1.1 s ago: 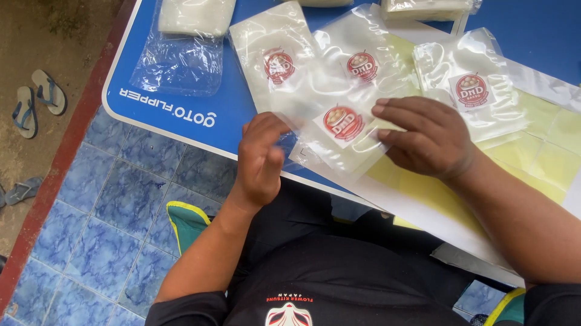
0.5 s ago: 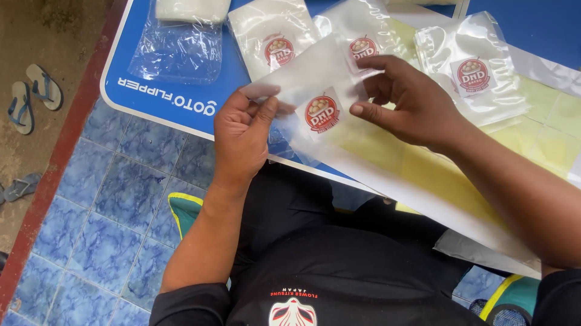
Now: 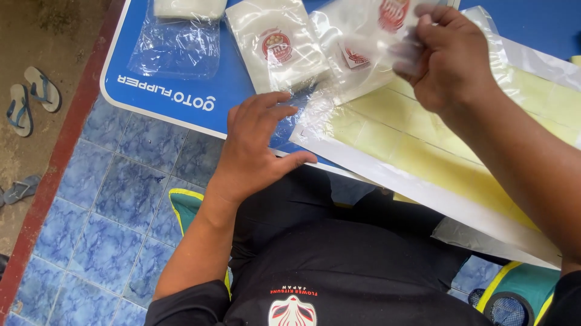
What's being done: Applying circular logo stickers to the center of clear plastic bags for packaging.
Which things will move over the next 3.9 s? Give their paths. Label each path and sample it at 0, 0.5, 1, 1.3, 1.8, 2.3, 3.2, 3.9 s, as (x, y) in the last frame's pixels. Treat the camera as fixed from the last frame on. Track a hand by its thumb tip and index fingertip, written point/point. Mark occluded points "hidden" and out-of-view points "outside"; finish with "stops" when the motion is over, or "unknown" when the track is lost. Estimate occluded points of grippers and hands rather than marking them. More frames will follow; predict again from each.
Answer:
clear plastic bag with red logo sticker: (381, 29) (372, 181) (336, 156) (328, 151) (332, 151) (321, 143) (316, 133) (315, 132)
left hand: (317, 161)/(295, 112) (298, 125)/(289, 121) (292, 127)/(291, 124) (294, 132)/(294, 131) (284, 137)/(281, 138) (289, 137)/(287, 140) (282, 136)/(298, 125) (298, 134)/(300, 128)
right hand: (419, 20)/(418, 15) (376, 155)/(372, 164) (360, 136)/(359, 152) (350, 133)/(345, 142) (353, 128)/(340, 125) (336, 121)/(319, 110) (324, 92)/(317, 71) (372, 76)/(304, 83)

